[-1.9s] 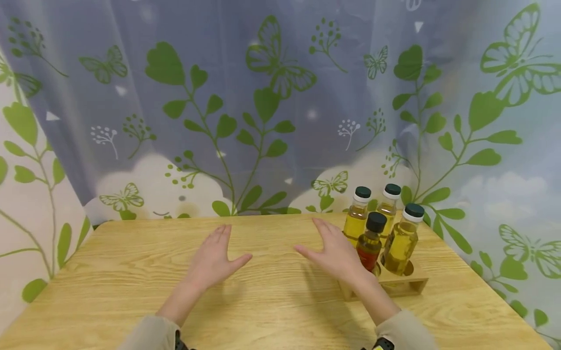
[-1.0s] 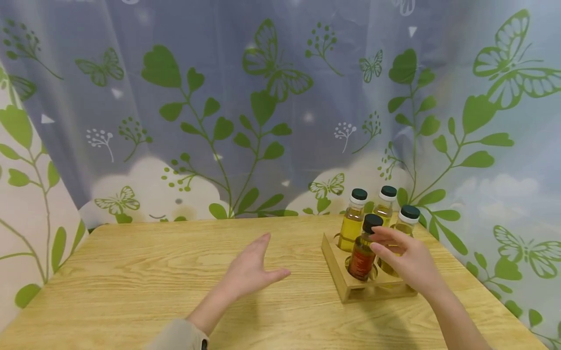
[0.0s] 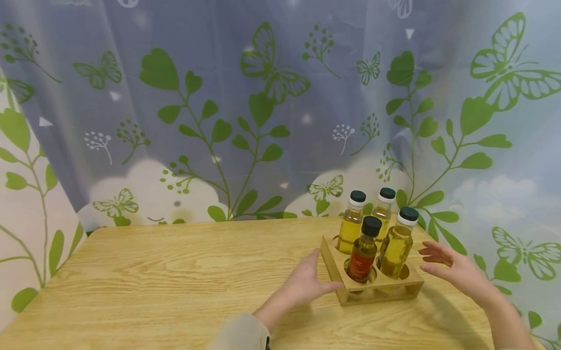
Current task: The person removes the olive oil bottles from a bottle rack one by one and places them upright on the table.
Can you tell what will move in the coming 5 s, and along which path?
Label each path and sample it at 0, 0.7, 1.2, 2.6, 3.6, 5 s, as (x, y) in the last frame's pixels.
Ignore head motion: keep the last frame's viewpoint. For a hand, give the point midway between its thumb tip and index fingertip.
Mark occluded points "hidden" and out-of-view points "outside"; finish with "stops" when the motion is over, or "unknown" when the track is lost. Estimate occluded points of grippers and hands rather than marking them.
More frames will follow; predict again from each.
wooden four-hole bottle rack: (372, 273) (371, 271) (370, 270) (366, 272) (327, 277) (288, 284)
green-capped yellow oil bottle: (351, 225) (351, 225) (351, 225) (345, 227) (307, 228) (265, 225)
red-labeled dark oil bottle: (363, 252) (363, 252) (363, 252) (357, 255) (315, 257) (267, 266)
green-capped yellow oil bottle: (380, 218) (380, 218) (380, 218) (376, 220) (339, 224) (298, 228)
green-capped yellow oil bottle: (397, 245) (397, 245) (397, 245) (391, 248) (352, 251) (305, 258)
left hand: (328, 259) (346, 268) (350, 269) (338, 269) (300, 274) (256, 282)
right hand: (415, 248) (398, 262) (398, 260) (393, 263) (357, 268) (318, 277)

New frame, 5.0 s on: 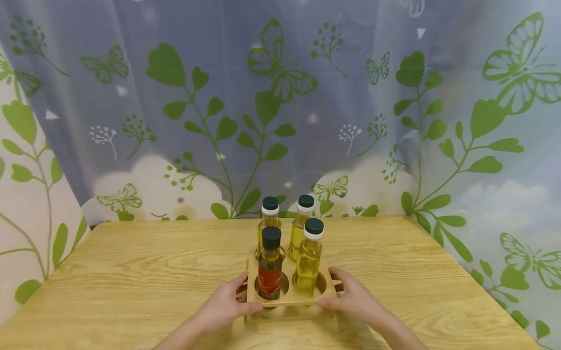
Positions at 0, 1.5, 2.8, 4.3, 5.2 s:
green-capped yellow oil bottle: (269, 225) (269, 224) (264, 218) (158, 235) (150, 238)
left hand: (258, 281) (266, 230) (266, 213) (168, 223) (157, 229)

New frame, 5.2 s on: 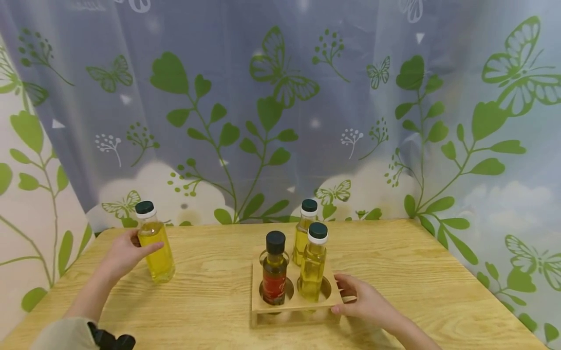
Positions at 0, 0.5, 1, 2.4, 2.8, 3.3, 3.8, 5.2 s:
red-labeled dark oil bottle: (274, 270) (274, 270) (274, 270) (275, 270) (267, 258) (251, 247) (214, 251) (144, 271)
left hand: (161, 234) (175, 240) (239, 252) (278, 266) (271, 251) (255, 240) (221, 243) (155, 261)

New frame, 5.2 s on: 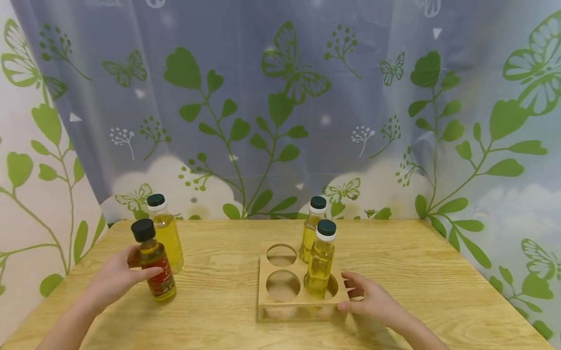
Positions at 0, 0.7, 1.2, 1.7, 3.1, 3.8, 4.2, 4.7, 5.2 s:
left hand: (165, 253) (163, 256) (152, 263) (173, 272) (279, 242) (299, 226) (309, 226) (312, 226) (312, 223)

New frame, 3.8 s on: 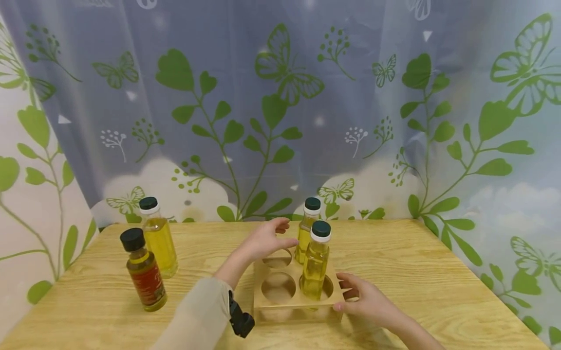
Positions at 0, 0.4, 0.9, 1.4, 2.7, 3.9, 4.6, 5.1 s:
green-capped yellow oil bottle: (307, 231) (307, 231) (307, 231) (304, 230) (246, 208) (213, 234) stops
left hand: (294, 227) (304, 227) (307, 227) (307, 224) (249, 196) (217, 218) (215, 223) (208, 225)

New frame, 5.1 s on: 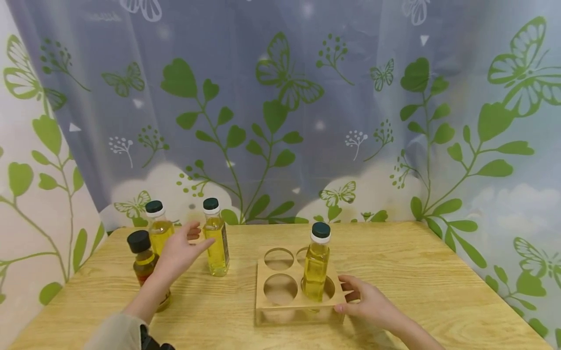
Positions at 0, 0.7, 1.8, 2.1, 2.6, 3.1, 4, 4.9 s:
green-capped yellow oil bottle: (316, 263) (316, 263) (316, 263) (316, 263) (317, 264) (318, 264) (313, 255) (270, 236)
left hand: (211, 227) (244, 234) (310, 256) (316, 258) (318, 258) (319, 257) (316, 242) (272, 224)

